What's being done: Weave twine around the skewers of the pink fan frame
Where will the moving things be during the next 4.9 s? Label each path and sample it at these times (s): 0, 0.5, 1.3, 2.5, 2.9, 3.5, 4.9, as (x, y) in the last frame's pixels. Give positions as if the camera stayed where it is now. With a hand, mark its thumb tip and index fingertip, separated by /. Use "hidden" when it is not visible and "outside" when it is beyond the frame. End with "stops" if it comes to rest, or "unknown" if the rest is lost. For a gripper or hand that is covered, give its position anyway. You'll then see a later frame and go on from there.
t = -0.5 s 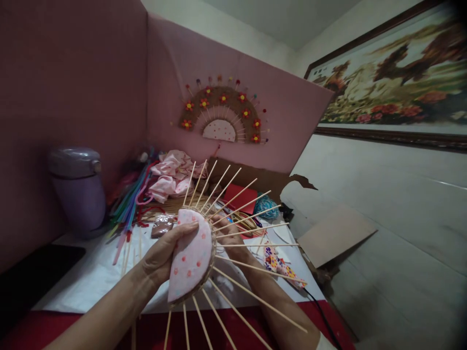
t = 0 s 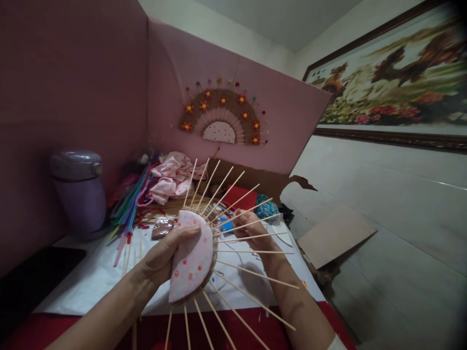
pink fan frame with skewers: (193, 255) (190, 254) (190, 260) (190, 259) (189, 254) (197, 216) (243, 224)
jute twine: (228, 219) (246, 212) (250, 197) hidden hidden (219, 219) (215, 224)
left hand: (199, 232)/(202, 232) (198, 233)/(201, 234) (202, 234)/(202, 236) (199, 234)/(203, 236) (196, 230)/(201, 230) (186, 192)/(190, 191) (221, 236)/(222, 237)
right hand: (236, 211)/(239, 224) (262, 202)/(264, 209) (256, 191)/(260, 190) unknown

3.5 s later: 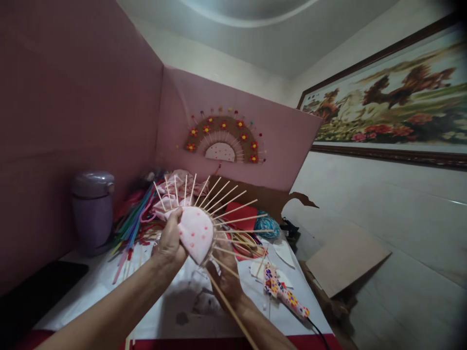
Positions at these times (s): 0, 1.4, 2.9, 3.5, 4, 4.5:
pink fan frame with skewers: (196, 233) (242, 243) (260, 233) (264, 233) (263, 232) (247, 238)
jute twine: (217, 236) (214, 242) (208, 231) (213, 241) (208, 229) (220, 247)
left hand: (187, 210)/(191, 209) (219, 254)/(221, 255) (202, 236)/(201, 234) (209, 243)/(204, 250) (204, 234)/(193, 243) (219, 247)/(226, 250)
right hand: (204, 266)/(205, 243) (241, 238)/(231, 236) (260, 230)/(255, 228) (262, 230)/(256, 228) (263, 229)/(257, 229) (247, 234)/(240, 232)

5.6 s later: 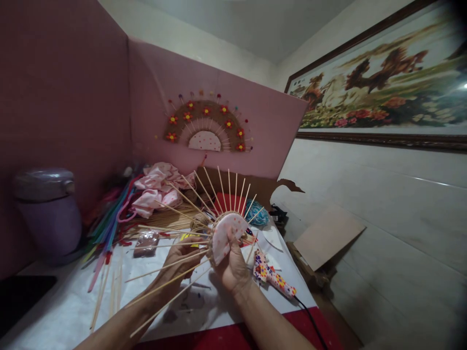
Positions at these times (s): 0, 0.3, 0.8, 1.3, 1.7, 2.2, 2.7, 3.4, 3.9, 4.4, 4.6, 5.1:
pink fan frame with skewers: (228, 235) (228, 235) (229, 234) (231, 234) (233, 234) (235, 232) (235, 233) (244, 227) (246, 228) (256, 226) (256, 226) (250, 225)
jute twine: (203, 246) (206, 246) (207, 246) (206, 251) (207, 247) (206, 245) (206, 246) (180, 221) (185, 222) (202, 246) (197, 233) (191, 234)
left hand: (207, 252)/(208, 247) (204, 254)/(208, 246) (207, 253)/(212, 247) (209, 255)/(212, 245) (207, 247)/(214, 248) (205, 251)/(210, 245) (203, 251)/(208, 247) (173, 222)/(171, 227) (175, 223)/(168, 228) (196, 247)/(186, 255) (189, 237)/(185, 240) (186, 237)/(184, 242)
right hand: (227, 230)/(218, 229) (228, 230)/(218, 228) (230, 229)/(218, 228) (235, 228)/(219, 225) (232, 230)/(223, 229) (230, 231)/(225, 228) (228, 231)/(225, 228) (237, 225)/(234, 223) (239, 224)/(238, 222) (249, 219)/(245, 220) (249, 220)/(244, 219) (245, 221)/(240, 220)

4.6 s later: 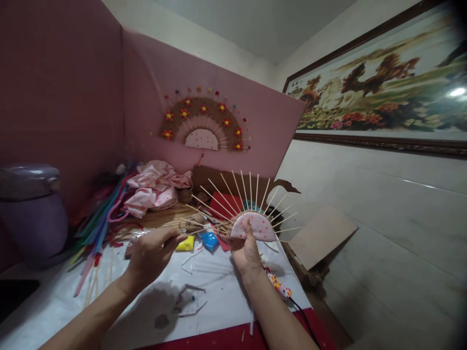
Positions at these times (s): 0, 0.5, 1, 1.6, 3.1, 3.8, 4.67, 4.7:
pink fan frame with skewers: (252, 227) (247, 226) (235, 232) (233, 233) (235, 234) (230, 234) (224, 235) (224, 235)
jute twine: (192, 234) (186, 235) (205, 250) (207, 251) (206, 252) (195, 246) (194, 243) (193, 243)
left hand: (184, 239)/(179, 242) (181, 238)/(179, 243) (202, 250)/(208, 242) (204, 256)/(209, 249) (202, 260)/(205, 259) (193, 245)/(186, 253) (192, 242)/(187, 248) (192, 242)/(186, 247)
right hand: (245, 221)/(241, 220) (242, 222)/(237, 220) (230, 227)/(224, 225) (229, 228)/(221, 228) (230, 229)/(224, 229) (218, 234)/(219, 233) (211, 236)/(207, 236) (211, 236)/(207, 237)

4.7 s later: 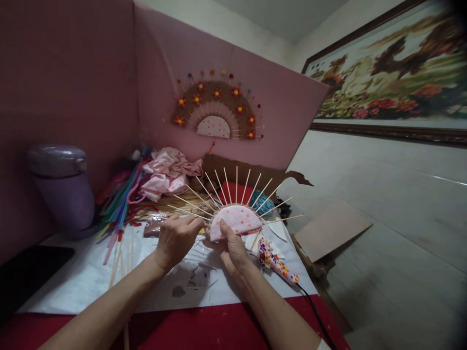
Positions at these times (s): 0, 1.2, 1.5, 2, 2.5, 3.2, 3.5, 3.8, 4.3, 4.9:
left hand: (205, 224)/(199, 229) (208, 235)/(208, 242) (210, 236)/(208, 242) (211, 236)/(209, 241) (212, 236)/(211, 240) (211, 235)/(212, 238) (208, 233)/(207, 237) (205, 233)/(204, 239) (205, 230)/(205, 237) (204, 230)/(203, 235)
right hand: (222, 220)/(218, 221) (228, 218)/(224, 220) (228, 219)/(224, 220) (226, 219)/(222, 221) (228, 220)/(224, 219) (228, 219)/(224, 220) (226, 220)/(223, 221) (224, 222)/(223, 221) (218, 226)/(220, 223) (212, 232)/(215, 226)

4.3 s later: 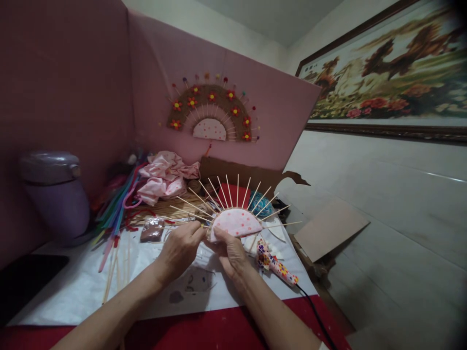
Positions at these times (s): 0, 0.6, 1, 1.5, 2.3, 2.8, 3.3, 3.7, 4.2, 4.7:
pink fan frame with skewers: (236, 223) (236, 222) (237, 219) (243, 215) (257, 211) (241, 219) (220, 229) (238, 222) (245, 223) (244, 225)
jute twine: (207, 231) (205, 231) (205, 229) (193, 215) (181, 210) (178, 218) (177, 217) (190, 216) (217, 234) (215, 237)
left hand: (203, 233)/(202, 241) (201, 233)/(201, 239) (203, 234)/(197, 238) (183, 217)/(184, 219) (169, 211)/(172, 206) (168, 219)/(172, 218) (171, 223)/(172, 226) (184, 227)/(188, 215) (216, 237)/(218, 241) (216, 241)/(215, 238)
right hand: (216, 229)/(217, 226) (210, 235)/(212, 229) (210, 240)/(218, 230) (222, 233)/(226, 229) (237, 225)/(243, 221) unknown

